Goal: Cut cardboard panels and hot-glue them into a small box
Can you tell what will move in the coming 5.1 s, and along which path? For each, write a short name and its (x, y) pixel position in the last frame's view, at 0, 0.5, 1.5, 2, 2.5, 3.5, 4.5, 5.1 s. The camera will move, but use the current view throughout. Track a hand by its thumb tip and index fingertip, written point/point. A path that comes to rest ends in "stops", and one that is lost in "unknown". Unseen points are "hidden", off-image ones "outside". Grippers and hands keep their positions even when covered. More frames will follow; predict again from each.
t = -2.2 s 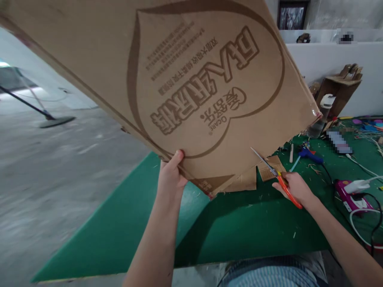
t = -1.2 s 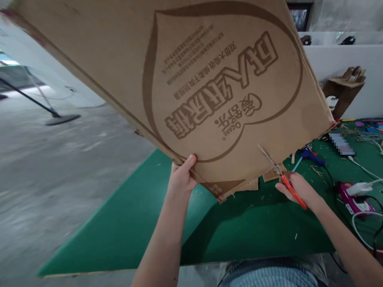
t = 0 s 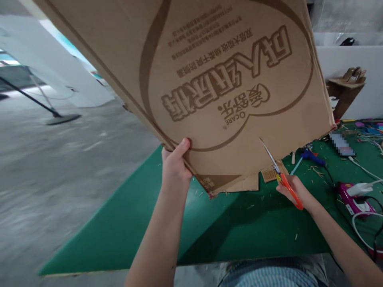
large printed cardboard sheet: (206, 68) (220, 58) (160, 44) (214, 39) (229, 52) (191, 66) hidden (128, 83)
red and yellow scissors: (282, 175) (289, 177) (246, 198) (206, 185) (179, 177) (200, 183) stops
small cardboard piece with printed label: (271, 173) (271, 173) (271, 173) (271, 173) (271, 173) (245, 166) (244, 172) (270, 182)
plain square cardboard panel: (242, 184) (242, 184) (242, 184) (242, 184) (242, 184) (242, 184) (242, 186) (265, 196)
left hand: (191, 139)/(182, 135) (191, 125)/(177, 119) (172, 116)/(150, 111) (207, 121)/(199, 114) (217, 120)/(208, 113) (197, 116)/(195, 111) unknown
right hand: (273, 186)/(285, 190) (278, 192)/(289, 196) (252, 204)/(255, 196) unknown

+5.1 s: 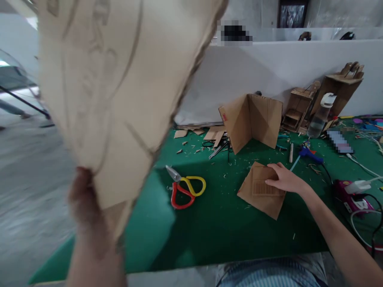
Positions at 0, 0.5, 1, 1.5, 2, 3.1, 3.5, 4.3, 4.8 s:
large printed cardboard sheet: (111, 80) (128, 130) (141, 166) (149, 191) stops
small cardboard piece with printed label: (267, 181) (269, 178) (269, 176) (265, 154) (308, 212) stops
plain square cardboard panel: (262, 196) (263, 191) (263, 189) (263, 189) (253, 173) (254, 177) (282, 148) (280, 160) (251, 155)
folded L-shaped cardboard piece: (251, 121) (251, 121) (251, 121) (251, 121) (250, 120) (225, 137) (228, 141) (242, 155) (242, 155)
right hand: (266, 181)/(267, 167) (268, 176)/(271, 164) (269, 174)/(272, 161) (270, 153)/(269, 151) (262, 186)/(261, 180) (263, 174)/(268, 160) (300, 148)/(299, 145) (287, 152)/(276, 154) (305, 158)/(306, 146)

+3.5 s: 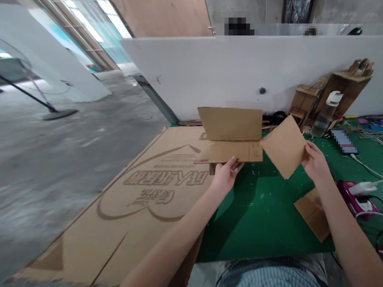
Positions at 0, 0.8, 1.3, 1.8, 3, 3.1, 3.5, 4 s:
plain square cardboard panel: (285, 147) (284, 158) (254, 153) (260, 160) stops
folded L-shaped cardboard piece: (231, 138) (245, 153) stops
blue hot glue gun: (313, 152) (313, 152) (306, 151) (308, 150) (307, 155) stops
left hand: (236, 159)/(232, 157) (288, 207)/(278, 175) (248, 168)/(247, 163) (252, 172)/(248, 161) (247, 180)/(254, 168) stops
right hand: (304, 147)/(304, 144) (291, 151)/(280, 153) (308, 158)/(309, 145) (311, 157)/(313, 152) (298, 156)/(295, 161) stops

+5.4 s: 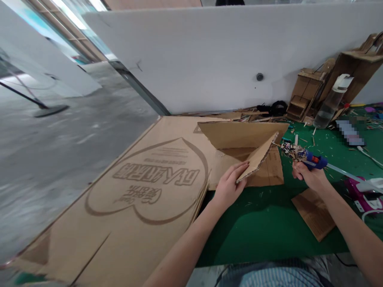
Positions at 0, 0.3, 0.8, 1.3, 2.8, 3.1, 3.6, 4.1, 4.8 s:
plain square cardboard panel: (259, 157) (259, 156) (258, 157) (260, 158) (259, 157) (258, 156) (258, 156) (253, 156) (251, 154)
blue hot glue gun: (309, 159) (309, 161) (310, 158) (312, 152) (310, 157) (310, 158) (305, 152) (303, 144) (302, 146)
right hand: (294, 162)/(299, 175) (293, 166)/(298, 179) (297, 163)/(293, 169) (300, 153)/(297, 161) (296, 161)/(300, 173) (295, 163)/(299, 174) (293, 156)/(290, 166) (293, 149)/(288, 156) (290, 150)/(287, 158)

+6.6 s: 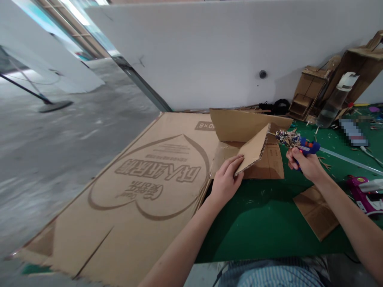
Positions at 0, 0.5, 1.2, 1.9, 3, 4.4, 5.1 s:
blue hot glue gun: (302, 144) (303, 146) (302, 145) (301, 147) (301, 150) stops
right hand: (291, 148)/(292, 159) (291, 150)/(292, 161) (289, 149)/(293, 160) (289, 152)/(293, 163) (287, 157)/(291, 169) (288, 156)/(290, 168) (286, 160)/(293, 173)

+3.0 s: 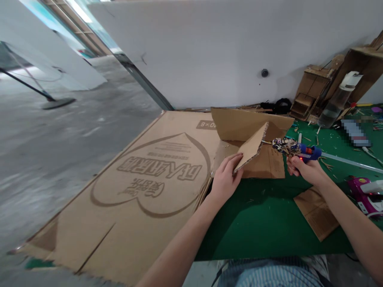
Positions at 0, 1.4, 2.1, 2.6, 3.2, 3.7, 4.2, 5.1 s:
right hand: (289, 157)/(292, 169) (289, 156)/(292, 168) (288, 160)/(295, 173) (290, 161)/(290, 171) (289, 158)/(288, 169) (289, 161)/(295, 174) stops

